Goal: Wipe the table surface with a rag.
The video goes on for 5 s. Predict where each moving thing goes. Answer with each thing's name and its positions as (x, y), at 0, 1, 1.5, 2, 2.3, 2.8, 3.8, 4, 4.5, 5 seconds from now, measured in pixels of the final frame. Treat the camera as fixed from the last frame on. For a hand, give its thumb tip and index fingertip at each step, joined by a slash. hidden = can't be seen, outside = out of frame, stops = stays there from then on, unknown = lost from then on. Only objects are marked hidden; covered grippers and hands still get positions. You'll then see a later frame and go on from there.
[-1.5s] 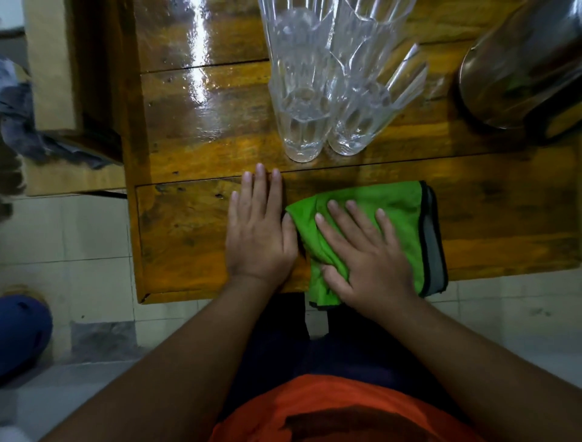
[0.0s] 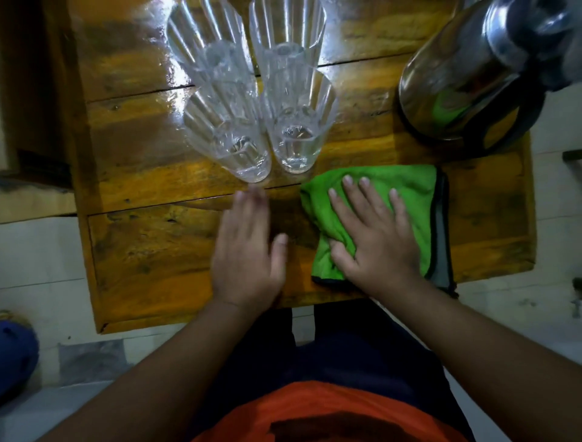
green rag with black trim: (380, 226) (396, 189) (395, 194) (394, 195) (395, 239) (404, 225) (361, 262) (362, 232) (404, 202) (426, 215)
left hand: (281, 233)/(258, 189) (316, 231)/(305, 187) (317, 230)/(305, 187) (317, 230)/(305, 186) (316, 231)/(305, 188) (319, 230)/(305, 187) (284, 237)/(259, 195) (287, 237)/(260, 195) (295, 241)/(267, 198) (351, 228)/(339, 187)
right hand: (335, 241)/(337, 190) (348, 194)/(360, 146) (349, 207)/(355, 157) (347, 205)/(352, 154) (350, 255)/(350, 205) (360, 237)/(360, 188) (316, 284)/(316, 234) (313, 244)/(315, 195) (356, 209)/(368, 158) (382, 225)/(385, 177)

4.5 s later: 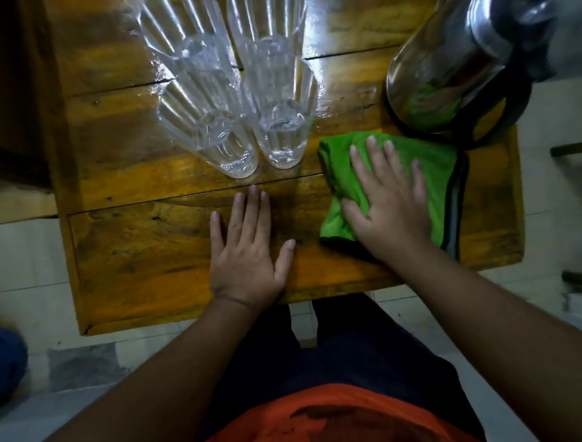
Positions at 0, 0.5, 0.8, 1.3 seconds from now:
green rag with black trim: (392, 196) (414, 209) (432, 224) (449, 211)
left hand: (283, 238)/(254, 194) (340, 224)/(327, 182) (344, 225)/(329, 183) (350, 225)/(328, 180)
right hand: (345, 205)/(356, 153) (371, 220)/(373, 171) (389, 239)/(393, 189) (402, 230)/(405, 177)

